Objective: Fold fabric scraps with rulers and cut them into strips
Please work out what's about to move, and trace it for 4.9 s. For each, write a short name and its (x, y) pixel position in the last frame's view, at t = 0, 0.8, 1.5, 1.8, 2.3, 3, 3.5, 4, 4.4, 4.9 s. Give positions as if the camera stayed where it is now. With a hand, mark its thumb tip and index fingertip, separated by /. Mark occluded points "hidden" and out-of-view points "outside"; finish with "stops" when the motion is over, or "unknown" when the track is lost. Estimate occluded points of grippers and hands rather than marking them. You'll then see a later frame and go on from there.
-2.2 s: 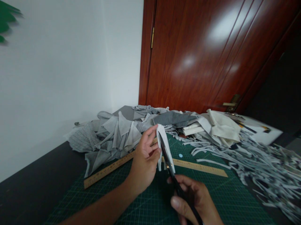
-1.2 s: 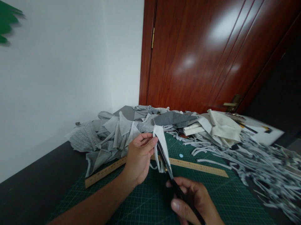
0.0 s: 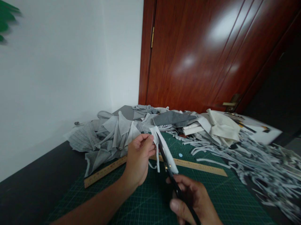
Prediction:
black tailor's scissors: (169, 172) (169, 171) (170, 169) (171, 170) (172, 169) (174, 167) (175, 167) (174, 166) (191, 150) (178, 166)
white fabric scrap: (165, 149) (164, 147) (162, 153) (166, 154) (167, 156) (168, 162) (168, 165) (171, 168) (173, 173) (173, 176)
thin white fabric strip: hidden hidden hidden hidden hidden hidden hidden (166, 157) (141, 134) (152, 156)
left hand: (158, 136)/(156, 140) (156, 136)/(156, 141) (160, 140)/(160, 146) (162, 142)/(161, 147) (164, 144)/(162, 151) (167, 150)/(165, 155) (169, 149)/(166, 155) (168, 149)/(167, 155) (151, 137)/(143, 129) (165, 176)/(176, 177)
right hand: (169, 204)/(164, 187) (164, 202)/(163, 188) (172, 206)/(165, 187) (170, 204)/(163, 189) (177, 198)/(168, 189) (189, 197)/(169, 186) (190, 188)/(172, 189) (182, 187)/(170, 190) (185, 162)/(185, 163) (175, 179)/(173, 171)

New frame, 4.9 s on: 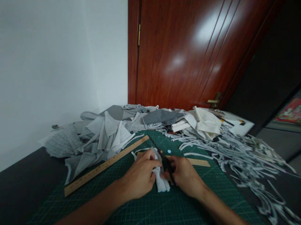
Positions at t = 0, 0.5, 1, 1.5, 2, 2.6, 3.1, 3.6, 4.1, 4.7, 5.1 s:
black tailor's scissors: (166, 163) (166, 131) (162, 129) (162, 138) (165, 136) (171, 132) (172, 132) (173, 132) (173, 131) (152, 154) (150, 156)
white fabric scrap: (160, 174) (159, 155) (152, 151) (148, 151) (153, 154) (160, 154) (160, 155) (162, 156) (159, 152) (134, 123) (132, 123)
thin white fabric strip: (138, 155) (152, 179) stops
left hand: (153, 175)/(163, 174) (159, 145)/(159, 148) (153, 156)/(152, 139) (153, 148)/(149, 144) (149, 164)/(154, 152) (161, 164)/(156, 156) (158, 177)/(168, 164) (173, 179)/(170, 163) (166, 166)/(163, 143) (145, 137)/(134, 117) (145, 137)/(134, 118)
right hand: (163, 176)/(161, 168) (158, 150)/(161, 142) (157, 148)/(160, 140) (153, 153)/(159, 144) (159, 150)/(161, 143) (168, 143)/(168, 138) (168, 142)/(169, 138) (168, 140)/(169, 137) (167, 138)/(169, 139) (155, 185)/(147, 170) (148, 190)/(145, 173)

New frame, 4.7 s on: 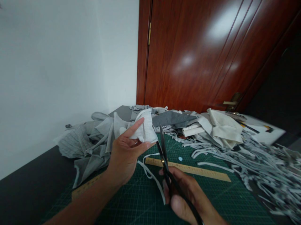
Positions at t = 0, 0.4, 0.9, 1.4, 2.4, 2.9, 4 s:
black tailor's scissors: (165, 165) (163, 167) (164, 165) (162, 167) (160, 171) (160, 171) (158, 173)
white fabric scrap: (145, 128) (143, 127) (142, 128) (140, 129) stops
left hand: (156, 143)/(144, 119) (157, 144)/(144, 120) (157, 143)/(144, 119) (153, 147)/(145, 122) (153, 144)/(140, 119) (152, 144)/(137, 117) (150, 142)/(138, 121)
right hand: (171, 208)/(159, 182) (162, 212)/(156, 186) (163, 211)/(160, 185) (158, 203)/(157, 193) (158, 220)/(156, 192) (158, 224)/(155, 191) (158, 218)/(154, 193)

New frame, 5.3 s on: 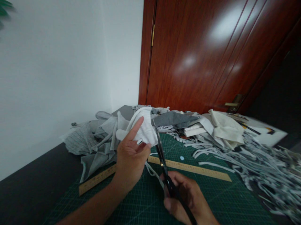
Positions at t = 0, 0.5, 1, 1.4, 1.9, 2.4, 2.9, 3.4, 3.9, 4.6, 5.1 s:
left hand: (155, 144)/(143, 120) (156, 145)/(144, 119) (156, 144)/(145, 120) (157, 143)/(144, 119) (155, 137)/(141, 119) (161, 143)/(143, 120) stops
right hand: (161, 204)/(158, 185) (164, 197)/(160, 184) (163, 195)/(160, 187) (161, 195)/(160, 188) (160, 199)/(160, 190) (163, 202)/(159, 191) (166, 203)/(161, 185) (165, 204)/(159, 189) (163, 201)/(160, 191) (162, 201)/(161, 192) (164, 198)/(161, 189)

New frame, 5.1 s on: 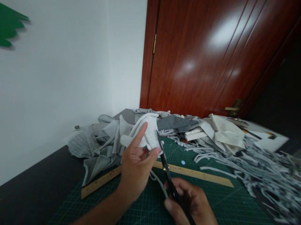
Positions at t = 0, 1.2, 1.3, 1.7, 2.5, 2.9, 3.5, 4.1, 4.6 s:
black tailor's scissors: (167, 172) (168, 171) (168, 170) (169, 170) (170, 169) (171, 170) (173, 171) (173, 171) (175, 172)
white fabric scrap: (147, 133) (149, 136) (149, 136) (152, 138) (153, 138) (155, 140) (157, 141) (158, 142) (161, 144)
left hand: (162, 147)/(145, 124) (165, 150)/(148, 126) (166, 150)/(148, 127) (168, 154)/(151, 130) (169, 154)/(151, 130) (171, 157)/(154, 132) (172, 159)/(156, 133) (173, 160)/(157, 134) (175, 163)/(160, 137)
right hand: (165, 201)/(162, 193) (165, 196)/(160, 194) (165, 195)/(161, 194) (167, 195)/(163, 192) (166, 193)/(162, 193) (168, 192)/(163, 190) (166, 188)/(163, 187) (164, 187)/(162, 184) (169, 183)/(166, 183)

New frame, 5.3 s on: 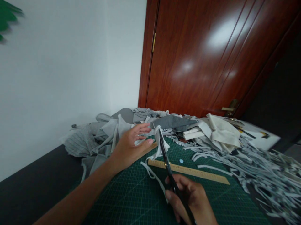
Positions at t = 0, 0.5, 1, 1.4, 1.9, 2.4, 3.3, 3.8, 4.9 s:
black tailor's scissors: (168, 168) (165, 173) (164, 174) stops
white fabric scrap: (160, 142) (146, 147) (140, 150) (140, 149) (139, 149) (142, 153) (144, 157) (141, 156) (144, 156)
left hand: (153, 139)/(151, 125) (153, 137)/(147, 137) (146, 132)/(148, 145) (148, 137)/(145, 138) (144, 134)/(139, 145) (148, 137)/(141, 139) (151, 137)/(144, 139) (151, 144)/(146, 136) (149, 137)/(145, 150)
right hand: (160, 192)/(162, 189) (163, 199)/(160, 197) (161, 206)/(160, 197) (162, 207)/(160, 197) (160, 215)/(158, 195) (158, 212)/(158, 197) (161, 204)/(160, 197) (162, 204)/(160, 197) (162, 210)/(161, 199)

